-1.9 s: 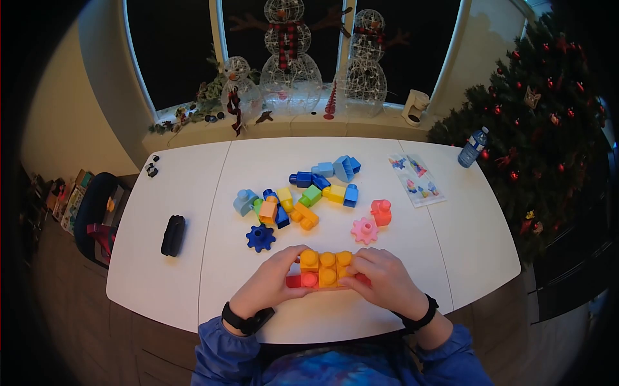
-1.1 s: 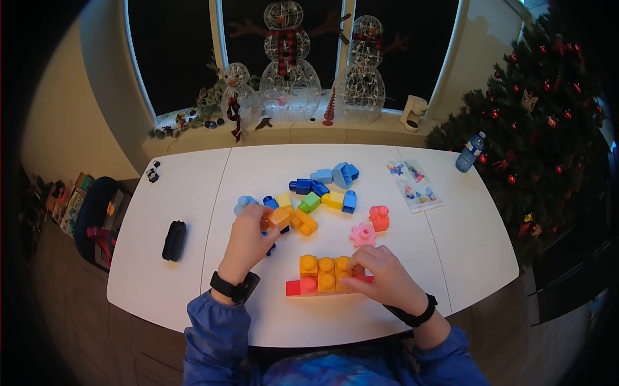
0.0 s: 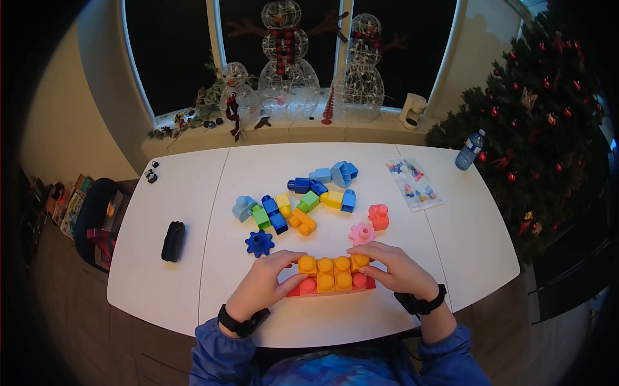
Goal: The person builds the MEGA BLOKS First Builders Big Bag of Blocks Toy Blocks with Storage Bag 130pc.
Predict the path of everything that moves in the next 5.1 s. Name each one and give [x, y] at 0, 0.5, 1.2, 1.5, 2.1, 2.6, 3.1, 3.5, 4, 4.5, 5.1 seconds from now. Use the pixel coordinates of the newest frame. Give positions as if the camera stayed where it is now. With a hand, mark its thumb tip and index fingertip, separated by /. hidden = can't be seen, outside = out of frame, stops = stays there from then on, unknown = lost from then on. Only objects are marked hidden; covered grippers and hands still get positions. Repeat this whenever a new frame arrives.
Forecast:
orange single-stud block: [360, 262] [360, 261] [360, 260] [359, 265] [361, 263] [357, 254] [356, 251] stops
orange two-stud block: [302, 222] [305, 225] [316, 218] [335, 243] [335, 263] [330, 255] stops
light blue block with axle peg: [244, 207] [244, 207] [244, 207] [244, 207] [244, 207] [244, 207] [243, 205] [250, 205] [311, 271] stops
left hand: [303, 276]/[304, 256] [294, 231]/[303, 215] [309, 236]/[312, 208] [325, 256]/[330, 229] [320, 272]/[320, 256] [318, 265]/[316, 249] [245, 218]/[235, 199] [247, 219]/[236, 196] [296, 288]/[304, 268] [301, 288]/[306, 266] [301, 286]/[304, 265]
right hand: [362, 271]/[350, 251] [362, 271]/[350, 250] [362, 269]/[352, 240] [349, 258]/[347, 230] [347, 269]/[343, 252] [357, 261]/[354, 243] [356, 259]/[351, 241] [357, 259]/[350, 241] [358, 258]/[349, 241] [365, 246]/[360, 227] [380, 219]/[387, 197]

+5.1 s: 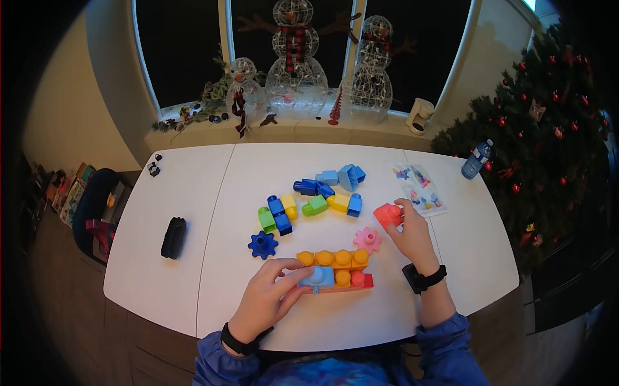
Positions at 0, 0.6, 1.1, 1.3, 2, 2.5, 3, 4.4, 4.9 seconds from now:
pink block with axle peg: [389, 215] [351, 274] stops
yellow block: [289, 206] [289, 206] [289, 206] [289, 206] [297, 213] [301, 234] [307, 255] stops
dark blue block: [276, 206] [276, 206] [276, 206] [276, 206] [276, 206] [276, 206] [276, 206] [283, 211] [289, 205]
left hand: [305, 291]/[310, 271] [304, 289]/[308, 270] [305, 290]/[311, 270] [304, 290]/[309, 272] [288, 220]/[296, 205] [301, 248]/[301, 226] [303, 270]/[309, 246] [291, 219]/[273, 206] [287, 220]/[278, 200]
right hand: [387, 226]/[394, 204] [364, 284]/[358, 266] [358, 286]/[356, 271] stops

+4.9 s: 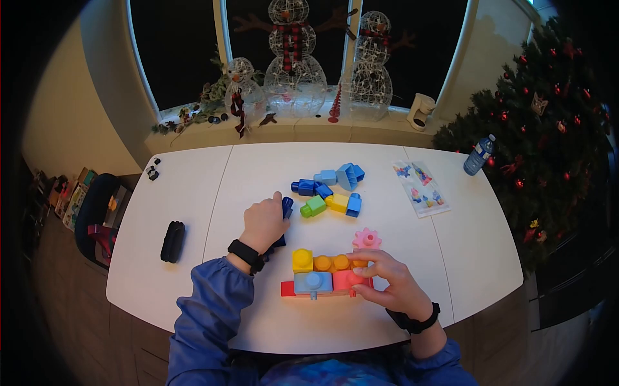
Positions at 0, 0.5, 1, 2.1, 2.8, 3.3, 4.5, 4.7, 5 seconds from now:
dark blue block: [286, 207] [321, 231] [322, 259] stops
dark blue block: [323, 191] [323, 191] [323, 191] [320, 188] [346, 245] [343, 258] stops
yellow block: [337, 203] [337, 203] [337, 203] [337, 203] [337, 203] [337, 203] [363, 254] stops
left hand: [285, 221]/[276, 202] [309, 247]/[311, 215] [304, 272]/[301, 246] [319, 286]/[309, 249] stops
right hand: [353, 291]/[358, 276] [347, 258]/[344, 223] [333, 267]/[328, 251] [319, 193]/[325, 180] [356, 256]/[350, 227] [355, 248]/[349, 238] [372, 266]/[369, 247] [370, 270]/[370, 254] [366, 270]/[369, 253]

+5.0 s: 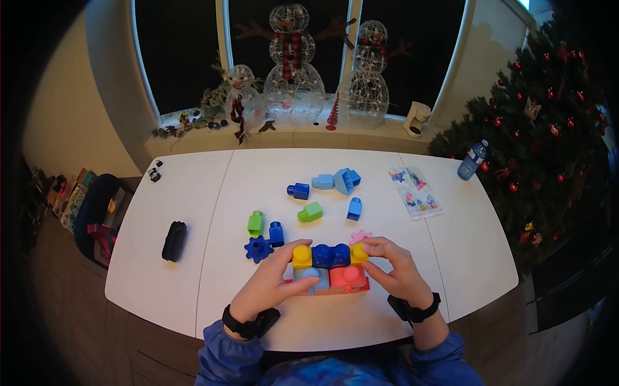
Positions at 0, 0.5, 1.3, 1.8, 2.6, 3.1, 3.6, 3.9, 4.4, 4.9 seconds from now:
green block: [255, 223] [255, 223] [286, 229] [301, 250] stops
dark blue block: [277, 234] [277, 234] [277, 234] [277, 234] [281, 236] [292, 197] [325, 229] [320, 251] stops
left hand: [315, 281]/[307, 243] [273, 228]/[262, 209] [282, 243]/[278, 218] [293, 266]/[294, 238] [284, 247]/[280, 224] [301, 225]/[289, 174] [311, 259]/[311, 205] [304, 271]/[301, 233] [314, 268]/[307, 238] [313, 268]/[306, 240]
right hand: [362, 266]/[364, 250] [362, 264]/[366, 250] [361, 264]/[366, 250] [360, 264]/[366, 249] [359, 265]/[366, 250] [347, 236]/[349, 204] [330, 240]/[330, 204] [328, 261]/[325, 235] [331, 251]/[328, 228] [300, 194]/[299, 182]

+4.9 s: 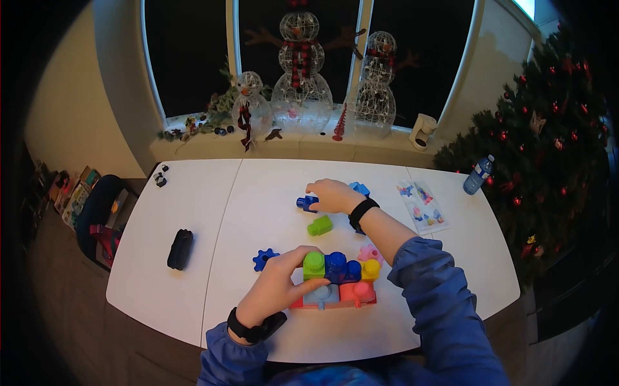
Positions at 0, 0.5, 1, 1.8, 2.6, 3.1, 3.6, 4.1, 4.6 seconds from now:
dark blue block: [308, 204] [341, 206] [357, 266] stops
green block: [320, 226] [320, 226] [320, 226] [317, 228] [373, 262] [374, 262] [374, 263] [375, 258] [375, 258]
medium blue block: [367, 225] [367, 225] [367, 225] [367, 225] [367, 225] [367, 225] [367, 225] [367, 225] [363, 209]
left hand: [326, 284]/[319, 256] [326, 284]/[318, 256] [327, 283]/[319, 257] [324, 280]/[314, 253] [323, 280]/[315, 253] [324, 280]/[317, 243] [326, 280]/[317, 241] [325, 282]/[314, 239] [329, 291]/[311, 242]
right hand: [310, 207]/[309, 195] [348, 219]/[340, 191] [361, 281]/[362, 259] [325, 233]/[315, 222] [366, 275]/[371, 248] [365, 276]/[371, 247] [365, 277]/[370, 248] [379, 222]/[379, 204] [356, 220]/[363, 203]

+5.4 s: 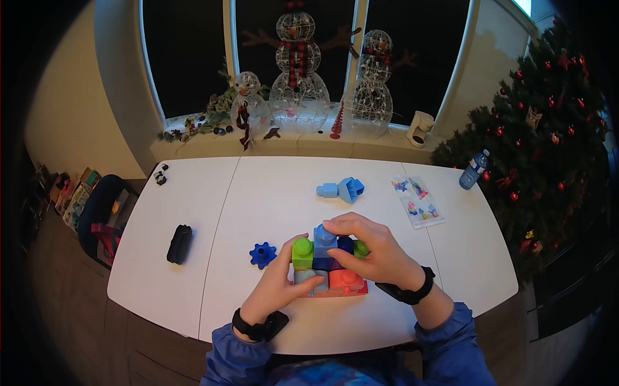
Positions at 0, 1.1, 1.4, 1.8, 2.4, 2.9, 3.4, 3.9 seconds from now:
medium blue block: [358, 186] [356, 187] [361, 182] [345, 234] stops
light blue curved block: [347, 190] [347, 190] [347, 190] [347, 190] [347, 190] [343, 185] [352, 172] [338, 219]
right hand: [332, 253]/[324, 225] [358, 193]/[354, 182] [361, 192]/[365, 169] [349, 248]/[349, 216] [355, 195]/[354, 177] [344, 187]/[344, 174] [354, 183]/[362, 145] [343, 232]/[342, 199]

